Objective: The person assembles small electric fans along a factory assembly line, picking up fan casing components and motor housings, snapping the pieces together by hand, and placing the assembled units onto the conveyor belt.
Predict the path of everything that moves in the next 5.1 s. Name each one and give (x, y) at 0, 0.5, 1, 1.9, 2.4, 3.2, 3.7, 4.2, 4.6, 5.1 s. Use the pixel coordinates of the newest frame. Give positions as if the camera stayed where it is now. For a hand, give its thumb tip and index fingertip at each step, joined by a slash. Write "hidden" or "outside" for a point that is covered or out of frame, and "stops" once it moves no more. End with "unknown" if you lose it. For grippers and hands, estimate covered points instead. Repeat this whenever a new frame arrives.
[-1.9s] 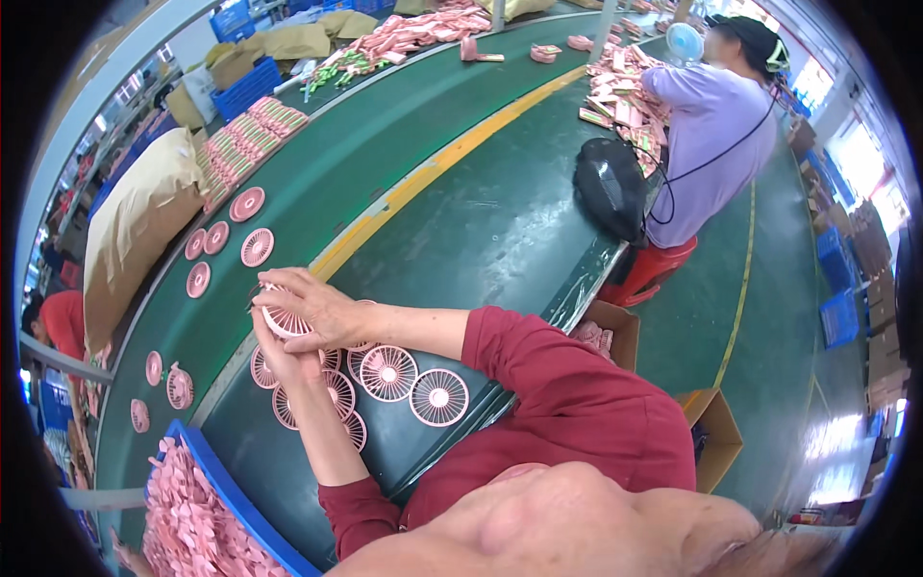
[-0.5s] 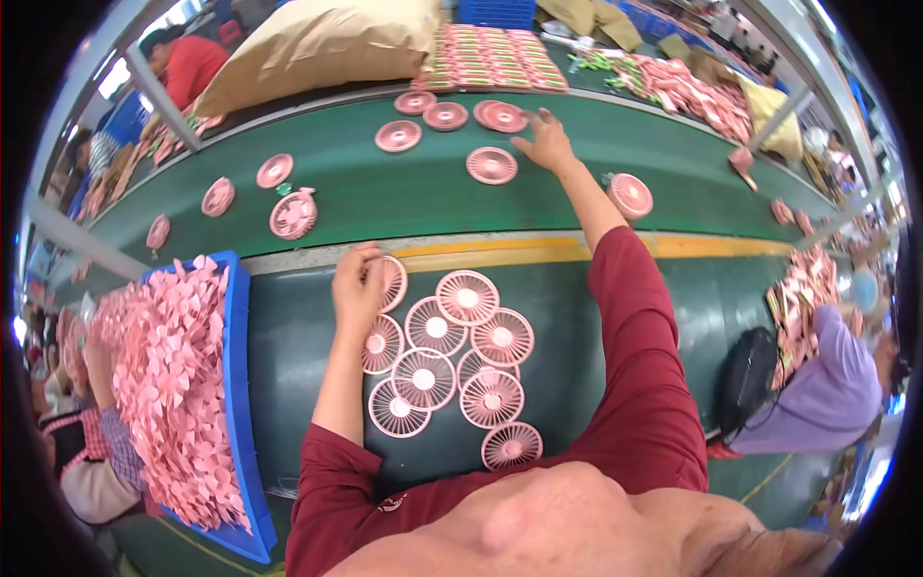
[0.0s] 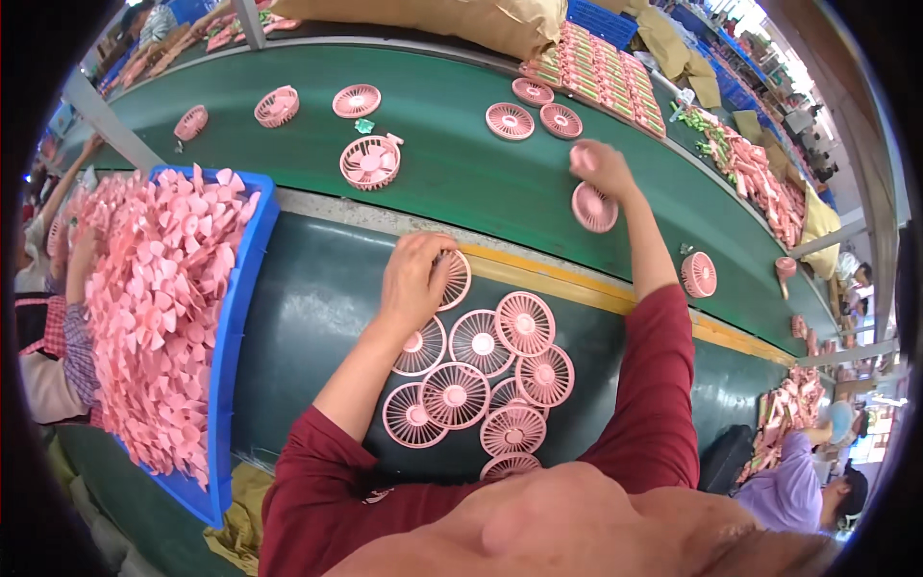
pink fan motor housing: (371, 162) (371, 162) (371, 162) (371, 162) (371, 162) (371, 162) (371, 162) (519, 204) (520, 222) (516, 400)
round pink fan grille: (594, 206) (547, 310) stops
round pink fan grille: (583, 159) (608, 433) stops
round pink fan grille: (561, 121) (543, 167) (504, 277) stops
round pink fan grille: (532, 91) (557, 99) (528, 150) hidden hidden hidden hidden hidden hidden hidden
round pink fan grille: (509, 121) (509, 121) (473, 146) (479, 164) (479, 164) (601, 246) (606, 296) (623, 334) (628, 348) (544, 320)
round pink fan grille: (356, 101) (356, 101) (356, 101) (430, 112) (513, 218) (578, 323) stops
left hand: (444, 261)/(448, 246) (452, 262)/(457, 249) (446, 260)/(448, 248) (454, 259)/(454, 248) (446, 256)/(449, 240) (461, 262)/(463, 247) (457, 234)/(466, 228) (478, 175)/(466, 156) (479, 172)/(480, 171) (522, 239)/(552, 248)
right hand: (572, 171)/(577, 147) (536, 125)/(552, 105) (535, 172)/(541, 168) (431, 125)/(443, 100) (517, 235)/(520, 209) (584, 254)/(601, 220) (596, 291)/(599, 276) (590, 331)/(616, 305) (588, 350)/(611, 314) (511, 323)/(542, 262)

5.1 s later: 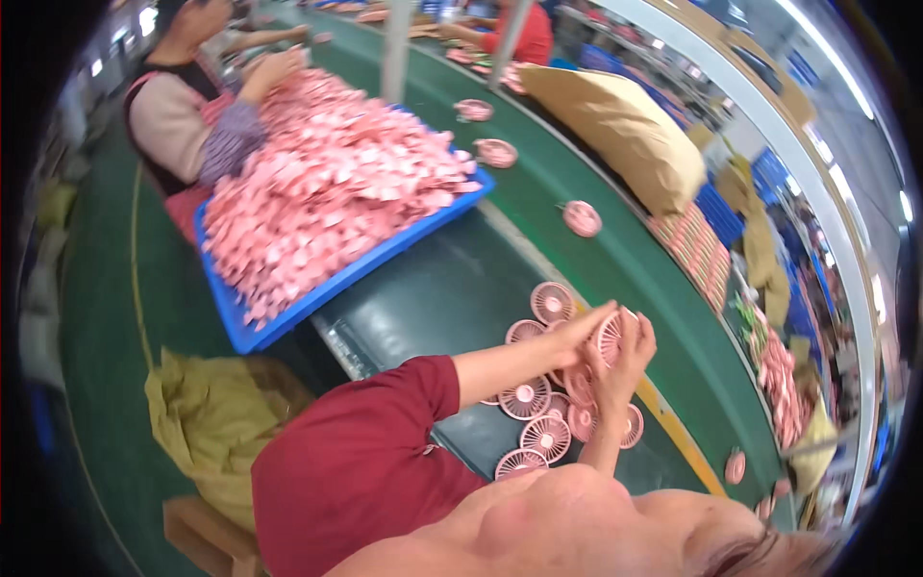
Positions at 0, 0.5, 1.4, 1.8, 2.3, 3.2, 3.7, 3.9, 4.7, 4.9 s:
pink fan motor housing: (609, 339) (609, 332) (670, 363) (729, 431) stops
pink fan motor housing: (581, 218) (581, 218) (581, 218) (608, 248) (601, 280) (634, 335) (635, 324) (641, 324) (710, 385) (710, 385)
pink fan motor housing: (495, 151) (495, 151) (495, 151) (495, 151) (495, 151) (495, 151) (495, 151) (495, 151) (568, 248) (569, 248)
round pink fan grille: (594, 381) (594, 381) (594, 381) (590, 387) (618, 361) (598, 322) hidden hidden hidden hidden
round pink fan grille: (579, 334) (579, 334) (579, 334) (579, 334) (579, 334) (579, 334) (579, 334) (579, 334) (589, 333) (597, 346)
left hand: (611, 304)/(624, 318) (612, 309)/(615, 318) (604, 295)/(609, 282) (595, 250)/(588, 233) (585, 255)/(578, 249) (596, 285)/(607, 287) (600, 294)/(604, 283) (594, 297)/(594, 280) (560, 235)/(557, 225) (560, 230)/(555, 222)
right hand: (584, 347)/(622, 312) (601, 344)/(628, 317) (663, 356)/(687, 353) (570, 401)/(593, 374) (625, 363)/(628, 357) (587, 335)/(628, 307) (602, 318)/(613, 298) (620, 306)/(635, 297) (576, 328)/(587, 312) (601, 333)/(609, 317)

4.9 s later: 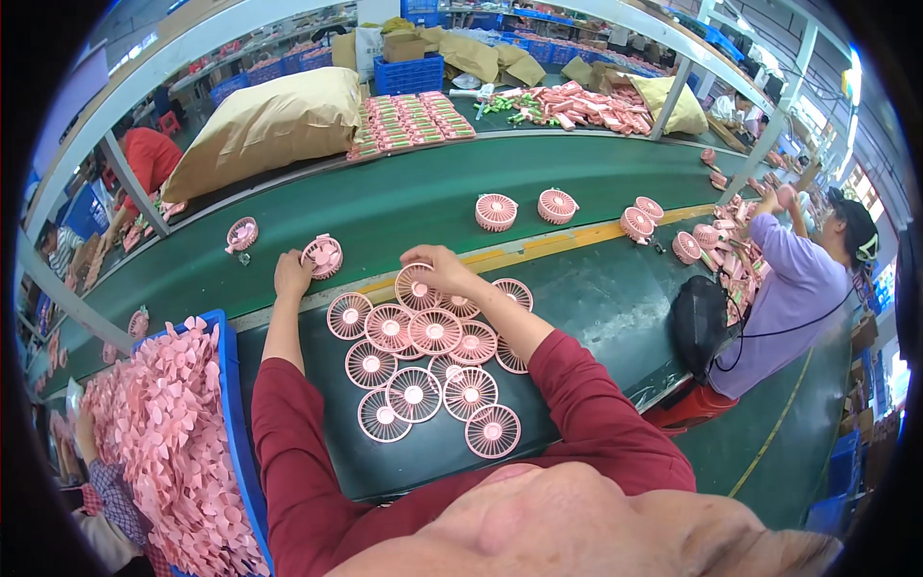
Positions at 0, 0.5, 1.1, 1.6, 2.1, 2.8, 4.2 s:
pink fan motor housing: (322, 257) (379, 268) (396, 288) (388, 283) (442, 220) (505, 210) (505, 210)
pink fan motor housing: (242, 234) (242, 234) (242, 234) (242, 234) (242, 234) (307, 217) (426, 297)
round pink fan grille: (420, 286) (443, 250) (413, 289) hidden hidden hidden hidden
round pink fan grille: (511, 299) (511, 299) (511, 299) (511, 299) (511, 299) (513, 297) (429, 293)
left hand: (304, 253)/(296, 253) (357, 257)/(364, 252) (363, 269)/(380, 259) (375, 280)/(372, 267) (390, 260)/(369, 247) (307, 224)/(295, 228) (386, 270)/(413, 260)
right hand: (409, 276)/(400, 258) (431, 254)/(437, 242) (389, 304)/(396, 254) (397, 288)/(387, 255) (429, 219)/(442, 194) (506, 325)/(509, 286) (414, 327)/(417, 263)

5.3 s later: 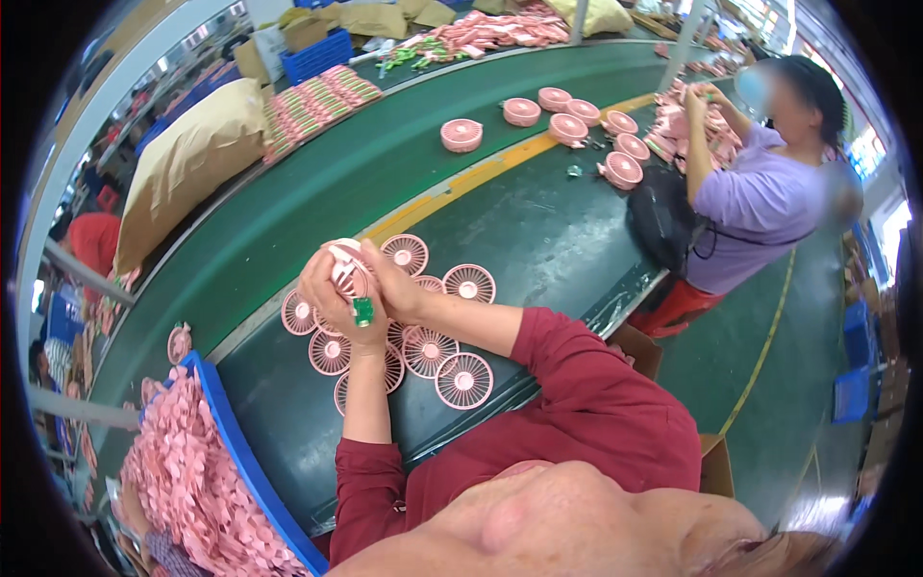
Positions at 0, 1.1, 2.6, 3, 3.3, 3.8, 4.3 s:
pink fan motor housing: (346, 273) (348, 266) (413, 171) stops
round pink fan grille: (404, 255) (404, 255) (404, 255) (396, 257) (400, 255) (411, 228) (410, 235)
left hand: (355, 269)/(333, 254) (322, 271)/(321, 251) (514, 511)/(556, 486) (557, 512)/(592, 489) (572, 493)/(595, 464) (548, 508)/(563, 480) (275, 245)/(262, 231)
right hand: (358, 241)/(325, 255) (346, 286)/(330, 242) (395, 272)/(386, 238) (393, 272)/(382, 239) (399, 266)/(390, 234) (407, 222)/(406, 205) (410, 259)/(404, 231)

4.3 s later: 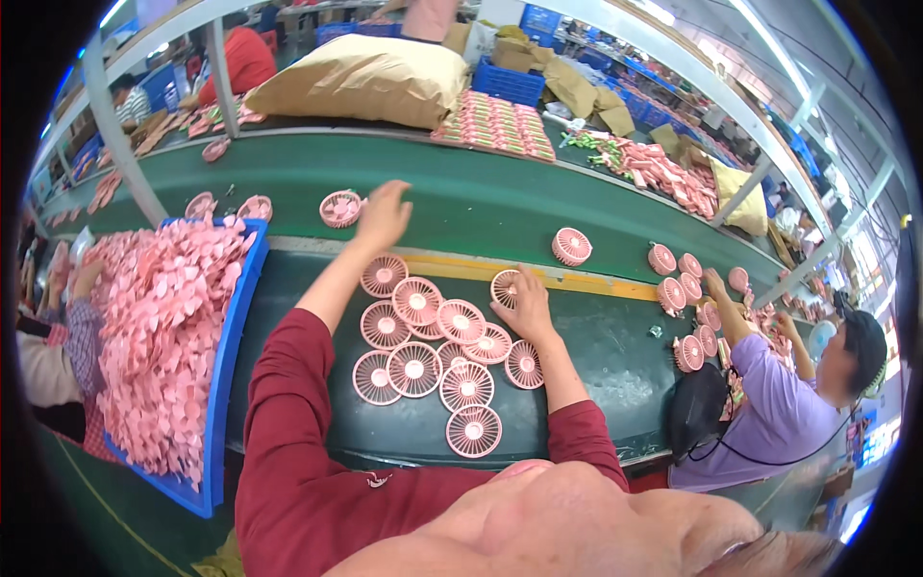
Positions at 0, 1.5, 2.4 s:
pink fan motor housing: (342, 209) (431, 275) (478, 247)
round pink fan grille: (509, 290) (439, 282) hidden
left hand: (399, 208)/(398, 189) (405, 243)/(438, 247) (431, 262)/(430, 256)
right hand: (489, 307)/(502, 282) (414, 315)/(433, 255) (473, 237)/(480, 221)

